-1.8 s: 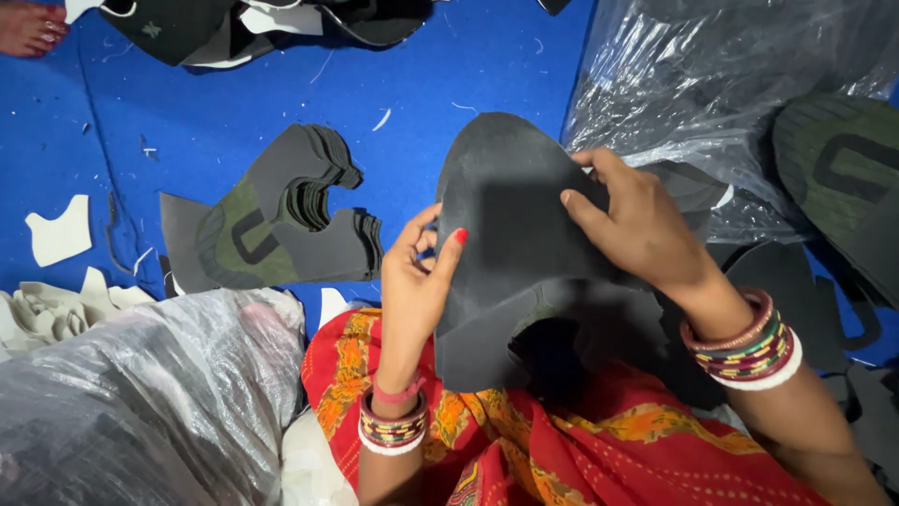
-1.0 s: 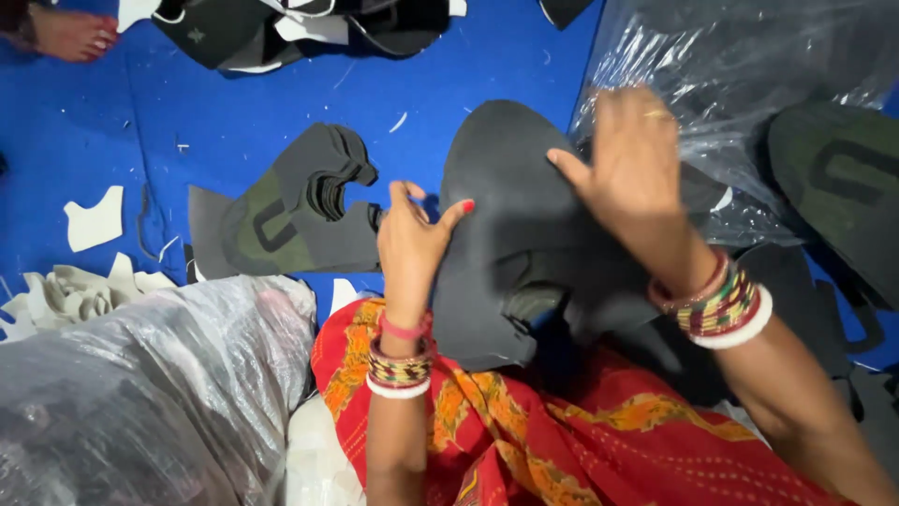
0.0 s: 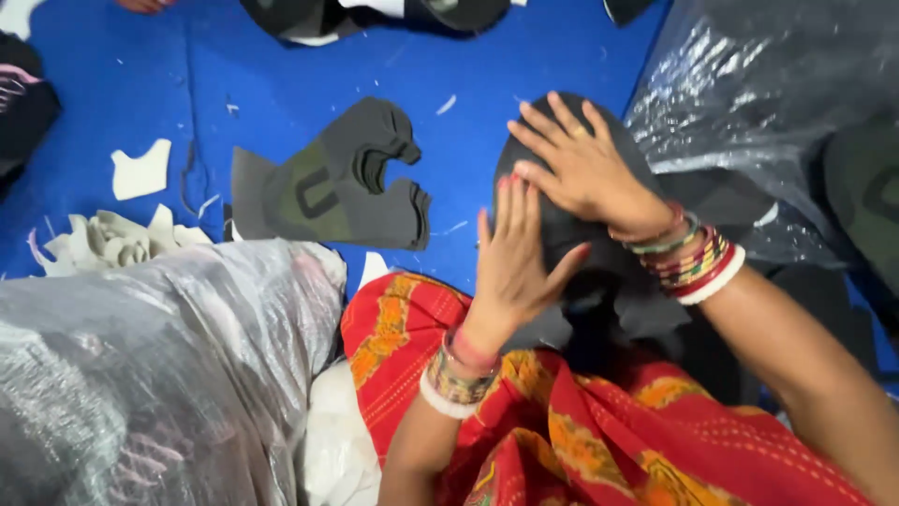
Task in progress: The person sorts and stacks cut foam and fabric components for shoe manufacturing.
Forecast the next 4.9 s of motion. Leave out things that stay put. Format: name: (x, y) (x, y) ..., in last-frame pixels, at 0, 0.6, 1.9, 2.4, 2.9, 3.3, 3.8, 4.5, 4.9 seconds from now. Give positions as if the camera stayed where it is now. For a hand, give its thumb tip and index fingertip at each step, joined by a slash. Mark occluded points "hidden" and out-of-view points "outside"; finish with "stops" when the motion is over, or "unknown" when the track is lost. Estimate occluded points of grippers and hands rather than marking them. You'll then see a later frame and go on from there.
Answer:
green and grey shoe upper: (327, 183) (320, 173) (597, 239) stops
dark grey foam toe piece: (716, 200) (716, 200) (716, 200) (739, 183) (741, 138) (595, 155) (594, 135) (577, 163) (577, 163)
left hand: (581, 241)/(523, 172) (389, 209)/(364, 172) (515, 318)/(503, 245) (562, 274)/(466, 178) (582, 189)/(574, 160) (522, 199)/(504, 163) (522, 177)/(501, 147) (590, 204)/(562, 147) (596, 210)/(568, 160)
right hand: (520, 173)/(510, 129) (515, 160)/(509, 110) (710, 189)/(716, 184) (784, 229)/(796, 237) (695, 184)/(764, 43) (609, 190)/(629, 139) (604, 168)/(630, 117) (593, 194)/(607, 132) (531, 114)/(545, 94)

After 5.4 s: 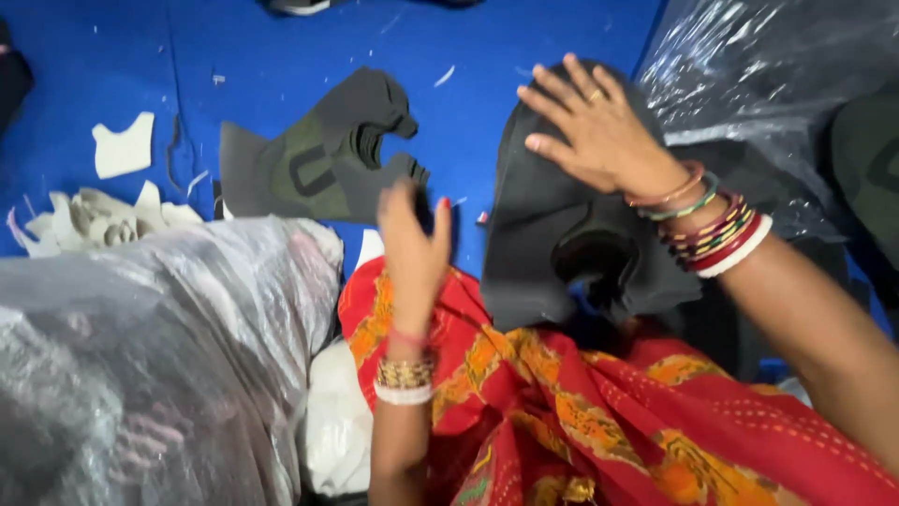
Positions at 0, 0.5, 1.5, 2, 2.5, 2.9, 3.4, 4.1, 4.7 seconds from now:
green and grey shoe upper: (323, 157) (295, 156) (594, 159) (574, 243) stops
dark grey foam toe piece: (723, 169) (723, 169) (723, 169) (723, 169) (748, 173) (796, 66) (595, 125) (588, 128) (570, 145)
left hand: (446, 204)/(409, 180) (263, 179)/(270, 173) (505, 323)/(507, 318) (481, 263)/(493, 238) (553, 253)/(481, 168) (559, 175)/(521, 81) (516, 197)/(521, 155) (519, 173)/(521, 141) (571, 200)/(558, 147)
right hand: (533, 145)/(525, 90) (523, 141)/(516, 84) (724, 153)/(723, 66) (705, 155)/(715, 162) (777, 197)/(797, 198) (780, 121)/(838, 40) (621, 152)/(632, 95) (621, 135)/(648, 70) (551, 138)/(534, 79)

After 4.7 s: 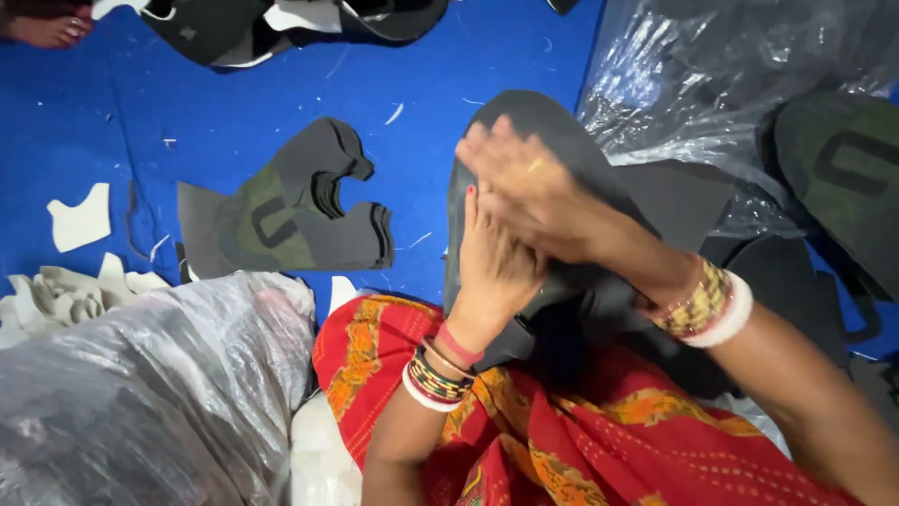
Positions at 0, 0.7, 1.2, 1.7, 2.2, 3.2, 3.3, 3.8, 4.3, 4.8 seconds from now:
green and grey shoe upper: (285, 211) (285, 211) (285, 211) (285, 211) (285, 211) (285, 211) (285, 211) (120, 206) (551, 207) (538, 220)
left hand: (539, 240)/(519, 190) (549, 299)/(485, 237) (507, 287)/(476, 231) (443, 284)/(461, 251) (533, 240)/(492, 184) (397, 248)/(329, 221) (412, 246)/(329, 209) (69, 232)/(82, 227) (422, 332)/(460, 302) (456, 352)/(481, 315)
right hand: (508, 187)/(482, 133) (507, 192)/(484, 149) (501, 193)/(482, 144) (482, 228)/(480, 146) (503, 183)/(488, 129) (505, 192)/(500, 132) (507, 188)/(502, 127) (504, 186)/(501, 129) (660, 106)/(635, 123) (604, 196)/(616, 151)

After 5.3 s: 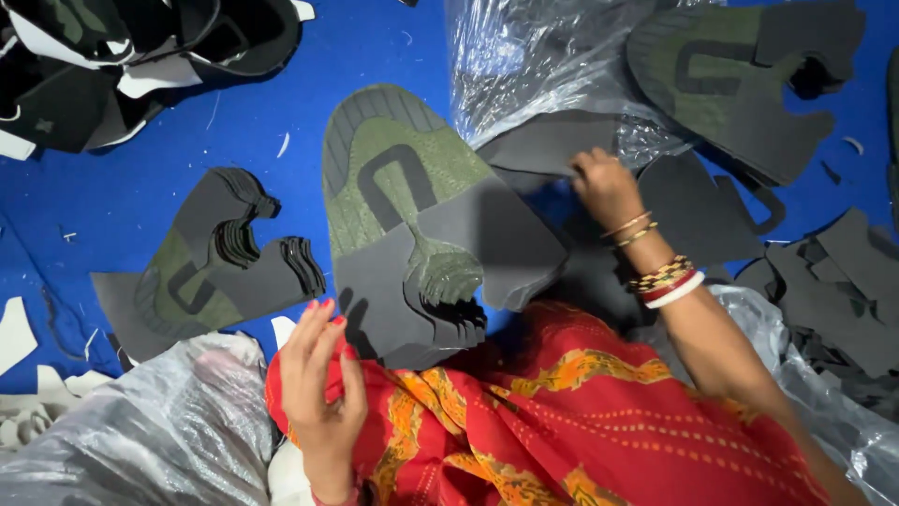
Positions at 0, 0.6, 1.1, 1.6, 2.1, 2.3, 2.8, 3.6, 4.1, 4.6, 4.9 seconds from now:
dark grey foam toe piece: (548, 145) (411, 207) (421, 236) (393, 195) (393, 183) (402, 182) (377, 198) stops
left hand: (343, 350)/(336, 321) (370, 268)/(349, 228) (366, 280)/(333, 236) (337, 232)/(325, 203) (346, 220)/(323, 205) (346, 230)/(330, 221) (580, 234)/(525, 159) (449, 277)/(395, 222) (437, 281)/(366, 243) (310, 280)/(237, 268) (296, 292)/(251, 268)
right hand: (575, 178)/(575, 166) (619, 253)/(584, 194) (476, 242)/(459, 196) (438, 186)/(437, 129) (442, 180)/(450, 124) (457, 176)/(463, 131) (444, 193)/(420, 147) (417, 204)/(392, 164) (379, 242)/(358, 199) (353, 241)/(320, 198) (341, 245)/(310, 197)

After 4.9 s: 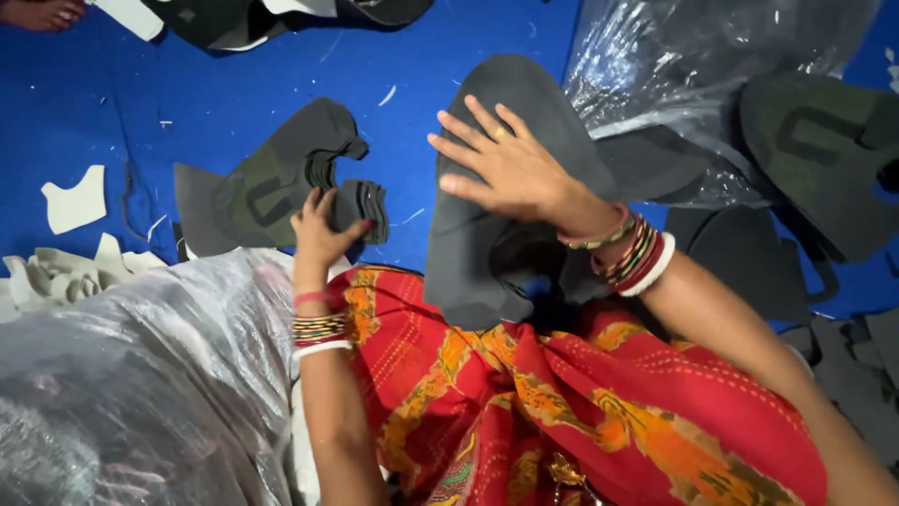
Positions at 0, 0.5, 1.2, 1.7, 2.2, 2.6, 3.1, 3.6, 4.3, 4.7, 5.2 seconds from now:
green and grey shoe upper: (278, 187) outside (530, 183) (590, 240) stops
dark grey foam toe piece: (653, 162) (653, 162) (653, 162) (653, 162) (616, 155) (633, 164) (652, 257) (527, 174) (523, 162) (518, 163) (528, 141)
left hand: (366, 226)/(334, 190) outside (437, 280)/(471, 267) (461, 282)/(432, 217) (523, 272)/(448, 195) (528, 272)/(430, 208) (562, 269)/(499, 169) (475, 203)/(460, 168) (466, 188)/(458, 169) (469, 191)/(448, 182) (432, 184)/(410, 174)
right hand: (451, 186)/(436, 135) (489, 93)/(458, 111) (612, 195)/(608, 171) (687, 183)/(686, 183) (637, 152)/(671, 149) (650, 161)/(678, 162) (706, 199)/(718, 138) (557, 155)/(568, 117) (542, 144)/(564, 106) (549, 151)/(578, 111) (604, 127)/(621, 76)

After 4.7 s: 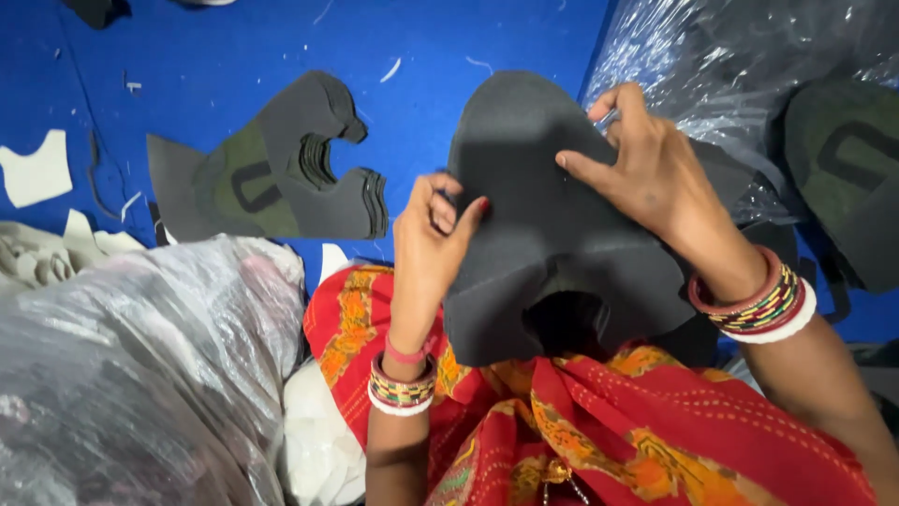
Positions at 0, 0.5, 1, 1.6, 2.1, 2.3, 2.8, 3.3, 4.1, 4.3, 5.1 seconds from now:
dark grey foam toe piece: (534, 176) (538, 152) stops
left hand: (478, 202)/(456, 190) (440, 196)/(416, 184) (683, 253)/(622, 154) (576, 273)/(530, 200) (575, 268)/(541, 188) (568, 263)/(536, 184) (563, 254)/(525, 178) (562, 251)/(522, 175) (555, 241)/(515, 166) (553, 238)/(515, 161) (534, 208)/(490, 159)
right hand: (568, 162)/(601, 119) (632, 143)/(653, 85) (592, 198)/(594, 134) (517, 198)/(506, 133) (628, 135)/(640, 97) (732, 233)/(720, 235) (659, 316)/(658, 274) (708, 279)/(706, 261) (736, 288)/(801, 257) (783, 277)/(801, 267) (598, 176)/(595, 186)

